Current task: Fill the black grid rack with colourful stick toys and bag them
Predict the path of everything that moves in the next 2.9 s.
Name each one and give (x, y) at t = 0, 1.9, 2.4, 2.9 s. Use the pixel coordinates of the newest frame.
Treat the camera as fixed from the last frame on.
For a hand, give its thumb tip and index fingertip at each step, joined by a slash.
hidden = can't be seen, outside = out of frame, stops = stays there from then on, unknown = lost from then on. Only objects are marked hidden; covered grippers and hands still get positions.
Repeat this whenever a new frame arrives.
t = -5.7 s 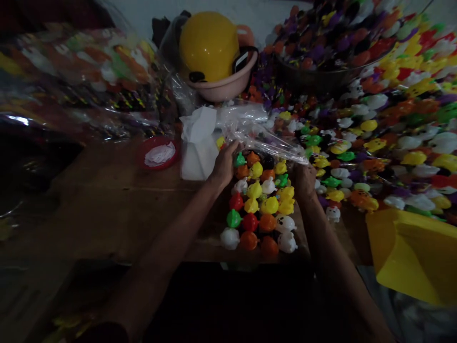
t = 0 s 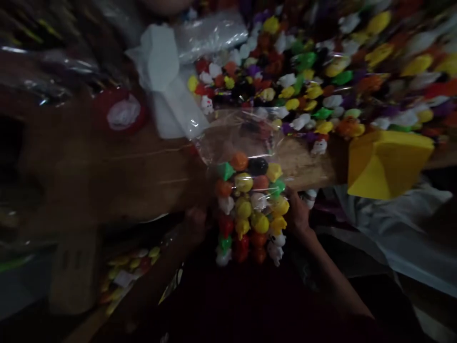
grid rack filled with colourful stick toys: (251, 210) (230, 194) (231, 181) (237, 146)
clear plastic bag: (244, 171) (231, 167) (232, 159) (237, 134)
right hand: (274, 200)/(273, 192) (276, 263)/(276, 246) (266, 208)/(267, 205) (292, 171)/(291, 169)

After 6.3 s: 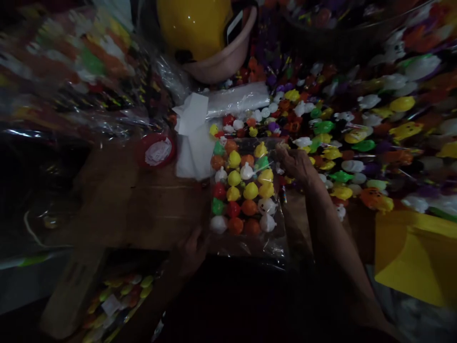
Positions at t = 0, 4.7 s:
grid rack filled with colourful stick toys: (243, 188) (222, 186)
clear plastic bag: (245, 200) (227, 211)
left hand: (204, 233)/(204, 230) (180, 336)/(208, 323)
right hand: (279, 144)/(279, 165) (230, 328)/(216, 309)

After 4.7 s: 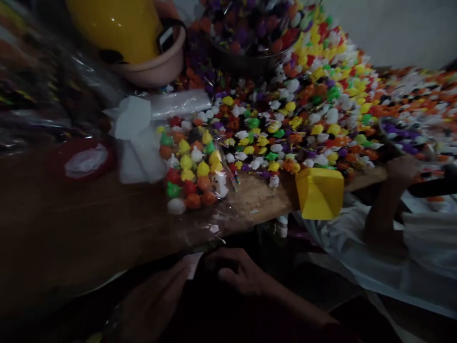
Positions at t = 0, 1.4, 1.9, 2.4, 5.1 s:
clear plastic bag: (196, 183) (193, 179) (194, 182) (185, 184) hidden
small white paper label: (192, 265) (220, 203) (197, 175) (183, 178) hidden
left hand: (173, 291)/(198, 270) (188, 234)/(195, 228) (194, 238)/(199, 234) (194, 245)/(201, 239) unknown
right hand: (217, 273)/(202, 269) (221, 207)/(212, 202) (193, 185)/(188, 171) (193, 200)/(180, 170) unknown

